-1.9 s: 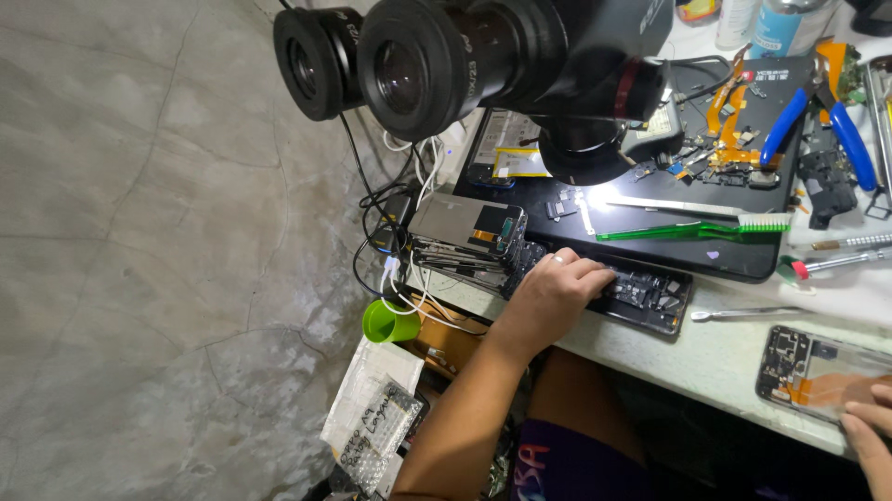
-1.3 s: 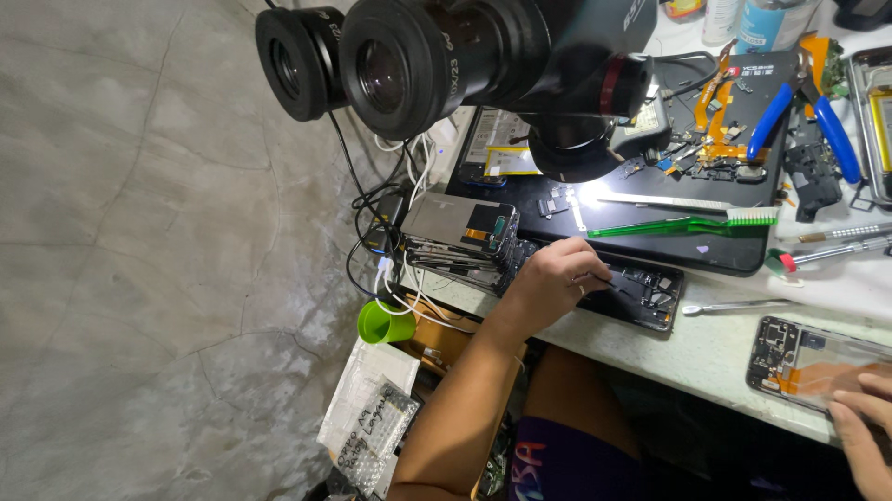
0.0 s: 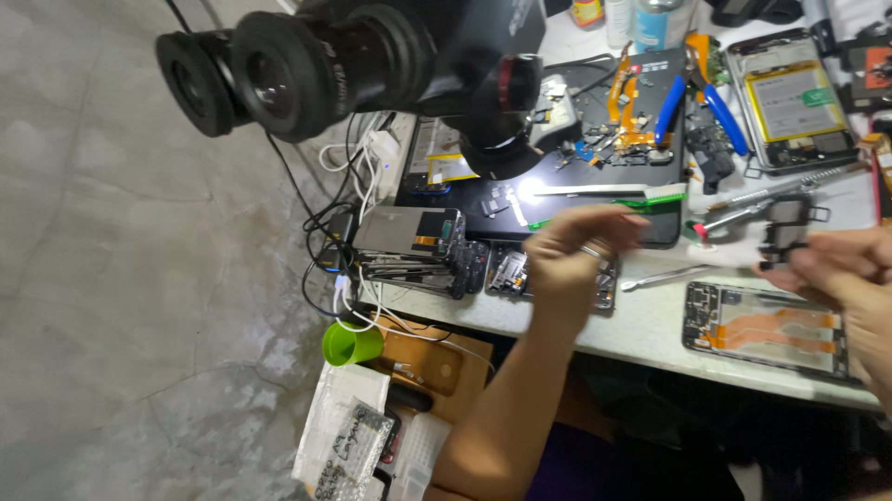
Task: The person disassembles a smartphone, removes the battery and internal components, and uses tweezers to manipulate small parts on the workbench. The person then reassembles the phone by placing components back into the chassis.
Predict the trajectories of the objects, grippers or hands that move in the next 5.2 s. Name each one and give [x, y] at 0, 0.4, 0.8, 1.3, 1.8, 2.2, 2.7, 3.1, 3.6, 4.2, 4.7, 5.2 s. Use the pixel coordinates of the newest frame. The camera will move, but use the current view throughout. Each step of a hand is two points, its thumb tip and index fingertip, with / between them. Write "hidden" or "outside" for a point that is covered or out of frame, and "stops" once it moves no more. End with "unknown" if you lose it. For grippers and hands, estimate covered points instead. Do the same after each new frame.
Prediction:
small black phone speaker module: [785, 231] [706, 250] [673, 291] [701, 301] [703, 299] [700, 299] [700, 301] [698, 301] [696, 303] [695, 306] [692, 309] [696, 292]
left hand: [625, 235]/[624, 217] [698, 279]/[686, 250] [668, 327]/[664, 300] [697, 340]/[702, 315] [695, 340]/[705, 316] [696, 340]/[703, 315] [691, 337]/[703, 315] [683, 341]/[700, 315] [668, 330]/[688, 326] [662, 347]/[684, 328] [647, 337]/[683, 310] [690, 334]/[690, 323]
right hand: [809, 259]/[798, 242] [773, 299]/[763, 281] [731, 355]/[728, 321] [729, 356]/[730, 317] [731, 357]/[725, 306] [729, 356]/[715, 307] [723, 355]/[709, 301] [723, 357]/[711, 312] [721, 353]/[711, 321] [711, 345]/[709, 320] [709, 343]/[713, 324] [717, 339]/[715, 313]

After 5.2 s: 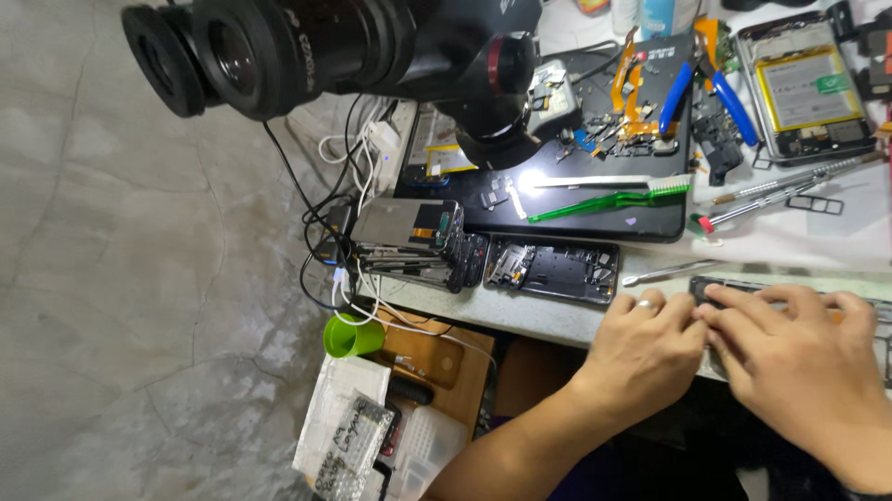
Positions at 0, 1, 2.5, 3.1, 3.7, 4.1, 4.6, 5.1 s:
small black phone speaker module: [701, 292] [710, 318] stops
silver precision screwdriver with red cap: [760, 203] [760, 203] [738, 162] [643, 282] [647, 285] [662, 298] [665, 299] [676, 306]
left hand: [694, 334]/[694, 324] [658, 199]/[681, 184] [738, 182]/[753, 168] [625, 292]/[623, 279] [620, 292]/[626, 281] [642, 308]/[645, 294] [646, 311]/[649, 296] [661, 323]/[664, 307]
right hand: [722, 340]/[720, 314] [691, 331]/[705, 311] [700, 320]/[701, 309] [702, 312]/[714, 288] [731, 310]/[744, 293] [743, 308]/[753, 294] [745, 308]/[755, 296] [751, 316]/[746, 295]

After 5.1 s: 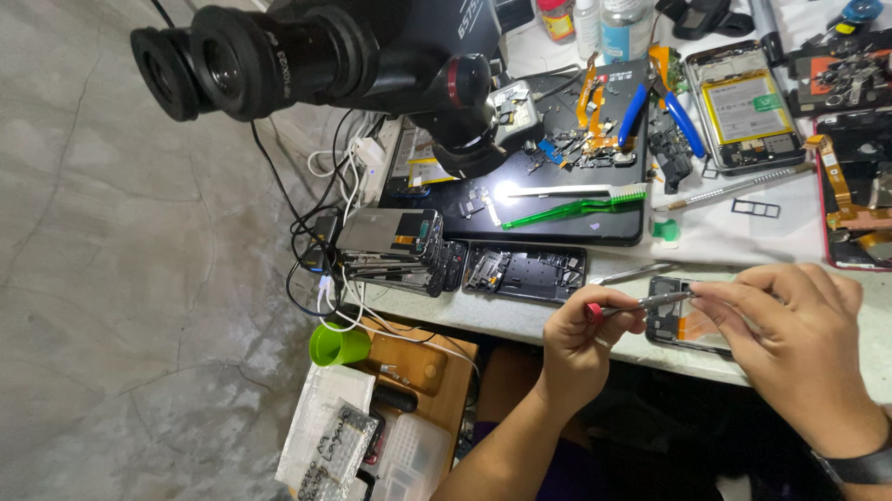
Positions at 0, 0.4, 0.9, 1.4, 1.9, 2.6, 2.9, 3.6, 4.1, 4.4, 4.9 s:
silver precision screwdriver with red cap: [641, 303] [639, 304] [630, 296] [596, 300] [618, 299] [640, 306] [642, 308] [610, 290] [623, 292] [629, 291] [635, 289]
left hand: [628, 318]/[630, 303] [625, 316]/[626, 301] [613, 307]/[616, 294] [582, 303]/[579, 290] [605, 313]/[568, 292] [627, 322]/[594, 311] [633, 319]/[599, 301] [607, 298]/[576, 271] [626, 294]/[614, 278] [630, 288]/[622, 269] [636, 287]/[628, 267]
right hand: [711, 311]/[705, 291] [722, 309]/[709, 294] [713, 300]/[710, 293] [723, 295]/[706, 298] [722, 293]/[702, 298] [722, 292]/[699, 298] [720, 293]/[698, 297] [715, 303]/[707, 286] [688, 356]/[672, 324] stops

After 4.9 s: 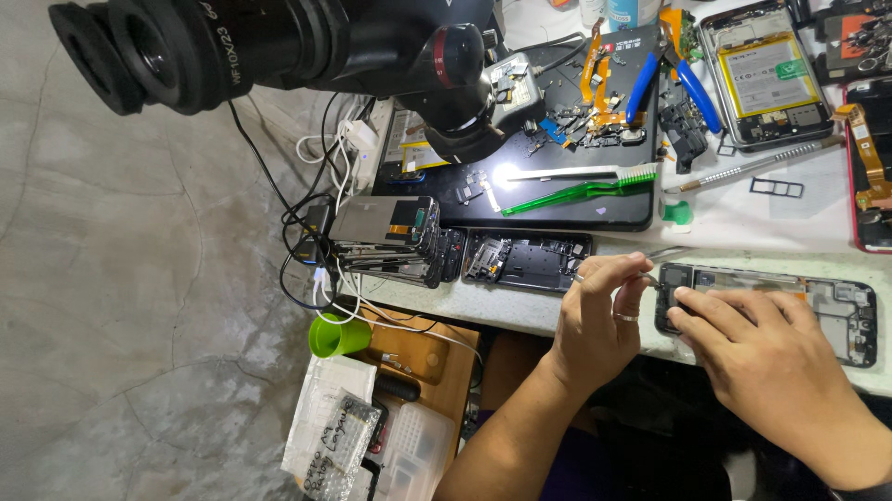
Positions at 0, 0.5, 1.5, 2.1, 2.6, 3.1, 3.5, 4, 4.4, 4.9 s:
silver precision screwdriver with red cap: [640, 278] [647, 278] [672, 273] [677, 277] [674, 276] [668, 278] [664, 282] [652, 297] [646, 289] [620, 270]
left hand: [641, 276]/[632, 256] [647, 276]/[642, 253] [674, 272]/[689, 242] [681, 264]/[697, 249] [689, 257]/[693, 236] [684, 282]/[681, 253] [678, 262]/[678, 240] [654, 278]/[690, 240] [668, 261]/[677, 241] [607, 255]/[582, 222]
right hand: [695, 345]/[678, 312] [694, 345]/[677, 312] [683, 340]/[676, 296] [681, 342]/[672, 294] [680, 343]/[671, 295] [679, 337]/[672, 296] [682, 339]/[672, 299] [693, 336]/[674, 307] [687, 335]/[675, 306] [693, 303]/[693, 285]

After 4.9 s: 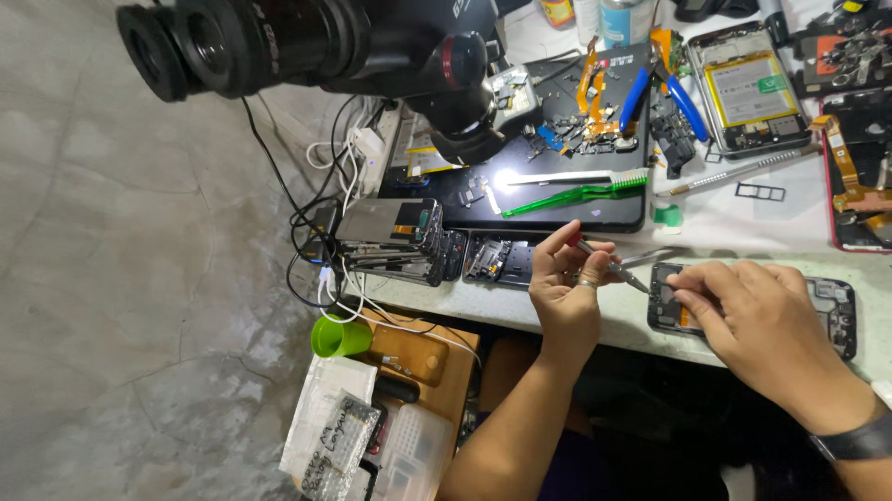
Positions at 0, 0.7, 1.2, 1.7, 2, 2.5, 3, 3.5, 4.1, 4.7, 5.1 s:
left hand: [603, 253]/[579, 222] [605, 255]/[583, 225] [607, 256]/[585, 225] [606, 257]/[582, 227] [590, 251]/[563, 224] [593, 250]/[566, 225] [593, 251]/[567, 226] [593, 253]/[567, 228] [597, 253]/[569, 227] [600, 256]/[571, 231] [604, 264]/[572, 240]

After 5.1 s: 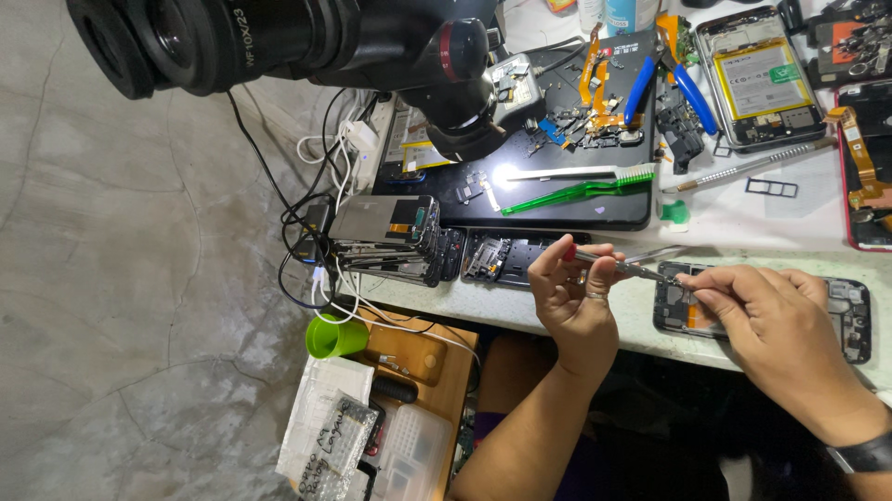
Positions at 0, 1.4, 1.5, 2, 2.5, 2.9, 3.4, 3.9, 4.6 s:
silver precision screwdriver with red cap: [622, 266] [653, 285] [653, 285] [658, 291] [667, 290] [660, 300] [672, 301] [675, 305] [669, 313]
left hand: [607, 264]/[573, 239] [664, 279]/[652, 261] [666, 278]/[653, 260] [670, 286]/[668, 263] [678, 271]/[692, 250] [679, 286]/[696, 265] [683, 271]/[699, 253] [679, 283]/[699, 262] [673, 294]/[708, 266]
right hand: [703, 298]/[694, 285] [677, 326]/[686, 282] [676, 327]/[685, 283] [678, 326]/[684, 309] [676, 325]/[694, 316] [672, 326]/[696, 314] [665, 334]/[696, 324] [665, 332]/[686, 316] [672, 330]/[685, 310]

